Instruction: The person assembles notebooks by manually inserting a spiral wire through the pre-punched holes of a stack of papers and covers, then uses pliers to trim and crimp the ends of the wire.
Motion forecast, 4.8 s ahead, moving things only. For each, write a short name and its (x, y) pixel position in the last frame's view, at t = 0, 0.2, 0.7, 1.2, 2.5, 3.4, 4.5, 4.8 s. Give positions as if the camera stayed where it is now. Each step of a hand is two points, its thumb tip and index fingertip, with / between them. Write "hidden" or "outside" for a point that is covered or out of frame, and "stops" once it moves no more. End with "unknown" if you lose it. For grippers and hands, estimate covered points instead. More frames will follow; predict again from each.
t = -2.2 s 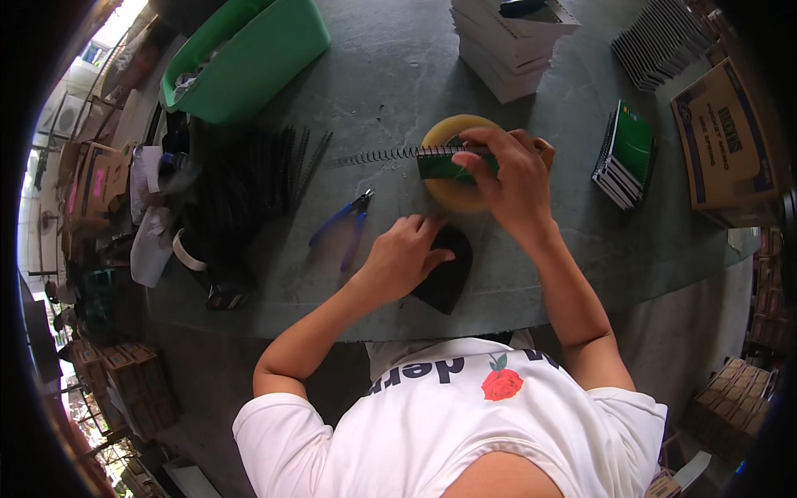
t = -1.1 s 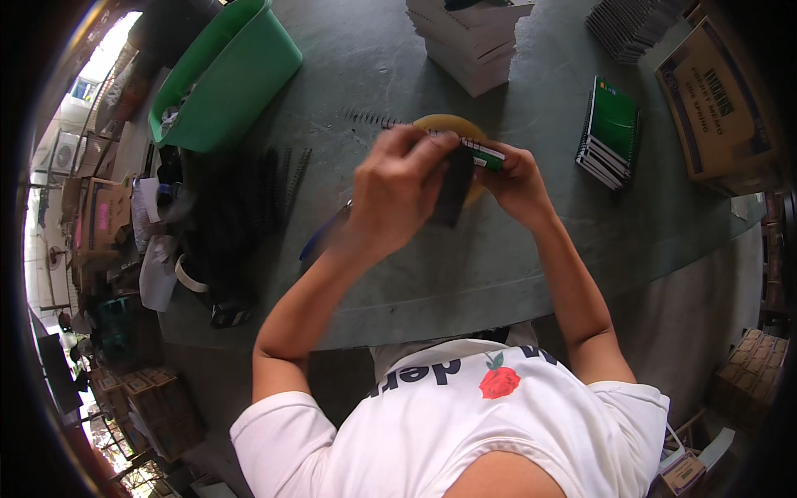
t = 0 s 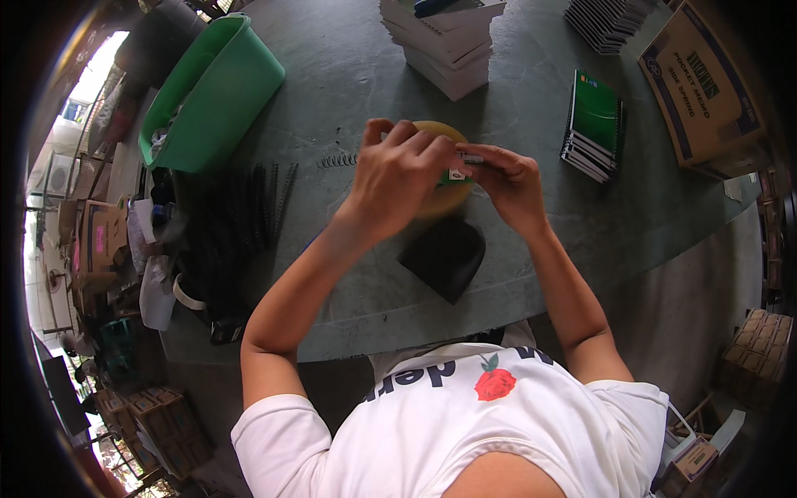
green spiral notebook: (446, 172) (448, 172) (432, 161) (428, 158) (580, 109) hidden hidden hidden
stack of green spiral notebooks: (594, 126) (594, 126) (594, 126) (594, 126) (594, 126) (659, 292) (639, 267) (617, 277)
left hand: (450, 160)/(447, 147) (446, 166)/(443, 146) (431, 163)/(422, 138) (467, 168)/(464, 145) (572, 81)/(554, 86) (692, 270)/(694, 225) (651, 207)/(650, 236) (625, 211)/(623, 233)
right hand: (467, 167)/(457, 148) (464, 168)/(456, 148) (457, 166)/(450, 139) (467, 167)/(461, 155) (591, 157)/(617, 100) (633, 323)/(670, 301) (606, 295)/(658, 266) (575, 308)/(652, 272)

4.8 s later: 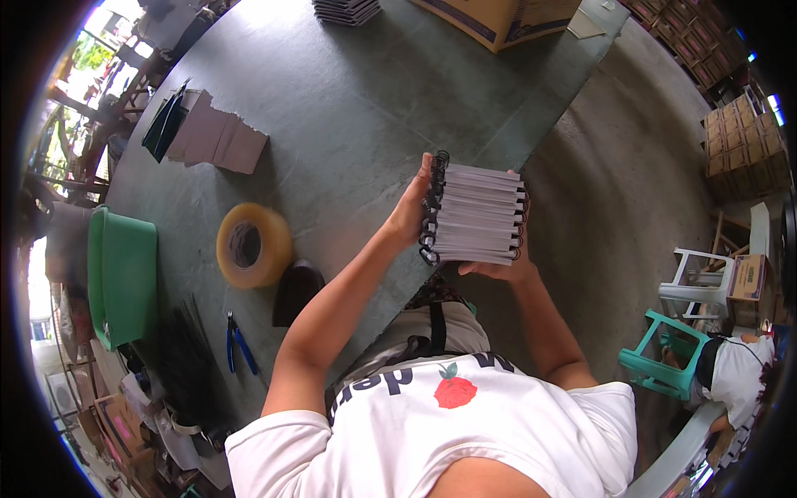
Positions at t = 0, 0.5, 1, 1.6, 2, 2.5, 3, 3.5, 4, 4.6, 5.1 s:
stack of green spiral notebooks: (476, 214) (468, 203) (351, 191) (349, 192) (385, 190) (347, 182) (231, 208) (216, 217) (219, 214) (207, 212) (217, 214)
green plastic bin: (122, 276) (122, 276) (122, 276) (144, 243) (155, 246) (152, 255) stops
blue-handled cutting pliers: (237, 339) (237, 339) (237, 339) (237, 339) (237, 339) (246, 345) (142, 289) (155, 257) (151, 256) (144, 257) (142, 280)
left hand: (423, 153)/(461, 166) (406, 151)/(457, 168) (138, 272)/(121, 265) (135, 298)/(132, 284) (110, 292)/(106, 271) (274, 370)/(241, 339) (141, 316)/(129, 305) (152, 287)/(129, 264) (148, 281)/(129, 267) (151, 286)/(136, 279) (142, 307)/(125, 293)
right hand: (454, 272)/(511, 179) (450, 257)/(476, 190) (359, 200)/(318, 199) (357, 189)/(314, 202) (378, 169)/(338, 189) (349, 173)/(315, 197) (224, 136)/(209, 171) (211, 146)/(201, 189) (208, 148)/(208, 180) (196, 147)/(195, 182) (211, 143)/(200, 186)

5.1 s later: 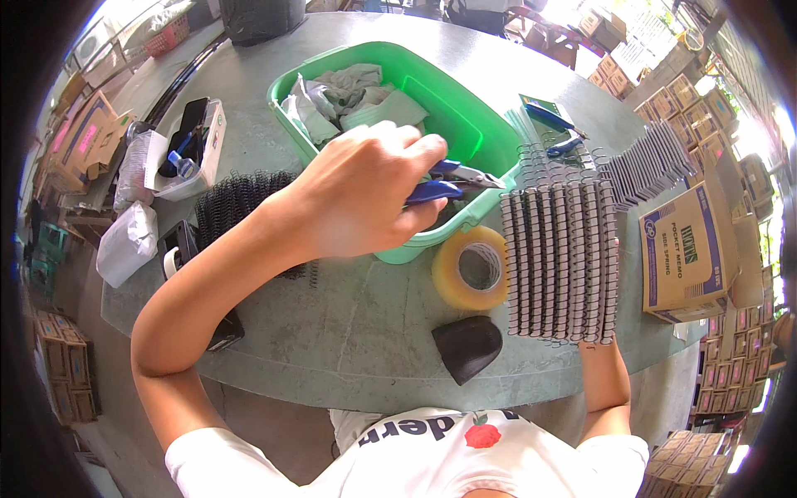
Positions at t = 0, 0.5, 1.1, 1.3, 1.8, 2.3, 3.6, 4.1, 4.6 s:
stack of green spiral notebooks: (559, 260) (539, 258) (527, 244) (527, 247) (526, 247) (524, 244) stops
blue-handled cutting pliers: (448, 181) (459, 175) (437, 158) (447, 161) (424, 148) (401, 149) (414, 140) (454, 138) (353, 128)
left hand: (433, 201)/(430, 161) (424, 190)/(442, 140) (401, 172)/(417, 136) (404, 173)/(425, 130) (393, 161)/(404, 125) (384, 174)/(381, 145) (406, 155)/(402, 123) (435, 153)/(430, 116) (364, 147)/(330, 122)
right hand: (609, 237)/(563, 225) (596, 228)/(551, 227) (590, 213)/(547, 213) (589, 217)/(543, 216) (588, 215)/(546, 218) (591, 214)/(541, 215) (580, 211)/(540, 218) (579, 206)/(536, 214) (580, 210)/(534, 214)

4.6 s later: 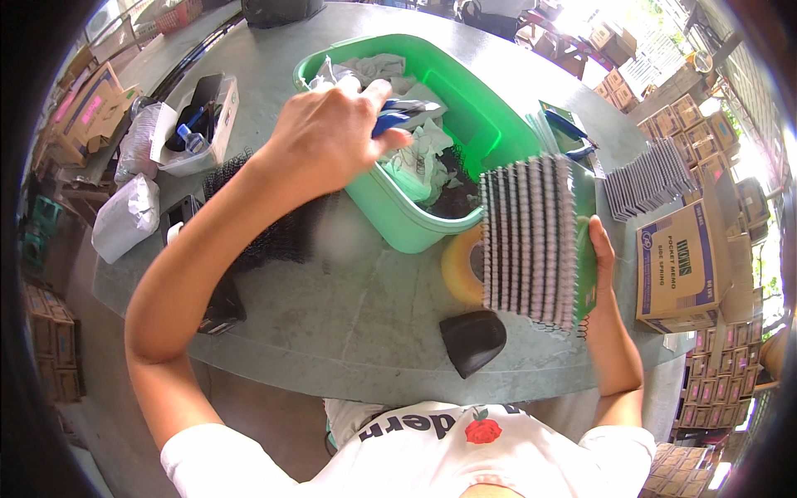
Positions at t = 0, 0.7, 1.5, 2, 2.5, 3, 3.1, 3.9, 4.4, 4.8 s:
stack of green spiral notebooks: (536, 242) (551, 292) (560, 332) (560, 336) (557, 340) (549, 336) (549, 333) (549, 335) (543, 336) (542, 334)
blue-handled cutting pliers: (394, 113) (533, 260) (568, 328) (574, 325) (558, 323) (575, 312) (568, 304) (579, 334) (583, 337) (578, 329)
left hand: (403, 133)/(369, 105) (515, 277)/(493, 251) (565, 300)/(540, 322) (568, 301)/(542, 326) (554, 309)/(528, 315) (560, 309)/(531, 311) (553, 308)/(524, 301) (573, 315)/(543, 337) (575, 319)/(548, 333) (568, 317)/(546, 320)

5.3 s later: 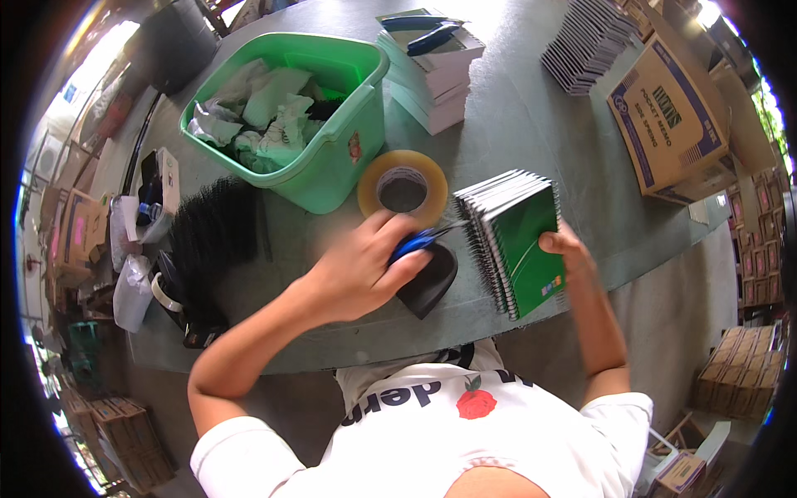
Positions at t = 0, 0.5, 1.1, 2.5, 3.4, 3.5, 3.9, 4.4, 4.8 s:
stack of green spiral notebooks: (513, 243) (513, 240) (562, 202) (446, 176) (398, 142) stops
blue-handled cutting pliers: (417, 243) (339, 271) (339, 271) (315, 233) (258, 127) (266, 126) (266, 122) stops
left hand: (418, 262)/(410, 233) (496, 266)/(530, 207) (538, 223)/(540, 163) (297, 258)/(302, 230) (255, 146)/(245, 112) (261, 144)/(252, 108) (258, 139)/(250, 104) stops
right hand: (541, 239)/(514, 203) (513, 267)/(520, 207) (536, 252)/(565, 206) (507, 123)/(443, 129) (439, 79)/(398, 102) (439, 80)/(398, 102) (437, 79)/(396, 102) (428, 77)/(391, 100) (423, 75)/(388, 99)

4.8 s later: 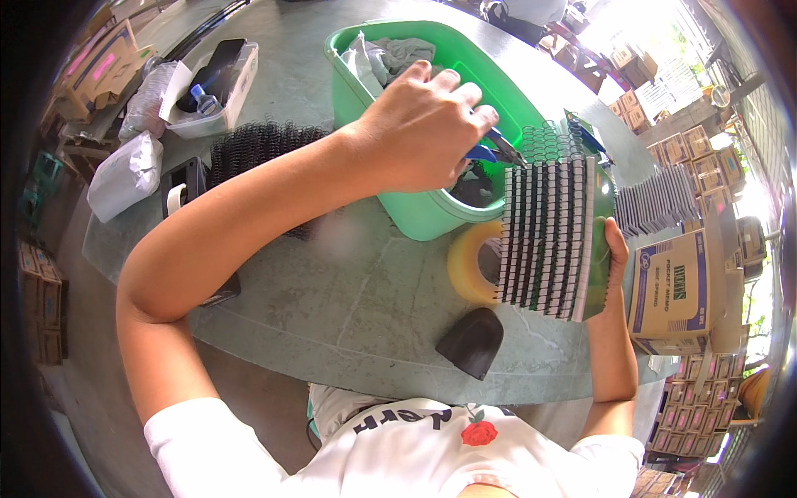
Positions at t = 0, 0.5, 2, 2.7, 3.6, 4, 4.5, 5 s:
stack of green spiral notebooks: (552, 238) (552, 234) (550, 229) (549, 229) (564, 336) (560, 351) stops
blue-handled cutting pliers: (491, 147) (495, 142) (497, 135) (454, 113) (540, 282) (543, 326) (557, 332) (562, 330)
left hand: (450, 139)/(477, 110) (452, 139)/(477, 107) (463, 139)/(473, 107) (459, 130)/(434, 100) (539, 298)/(518, 279) (570, 311)/(541, 334) (585, 319)/(551, 341) (589, 326)/(554, 327)
right hand: (610, 218)/(568, 205) (609, 215)/(568, 203) (608, 207)/(570, 201) (606, 206)/(567, 199) (607, 329)/(585, 306) (598, 350)/(577, 327) (593, 357)/(575, 336) (593, 361)/(576, 335)

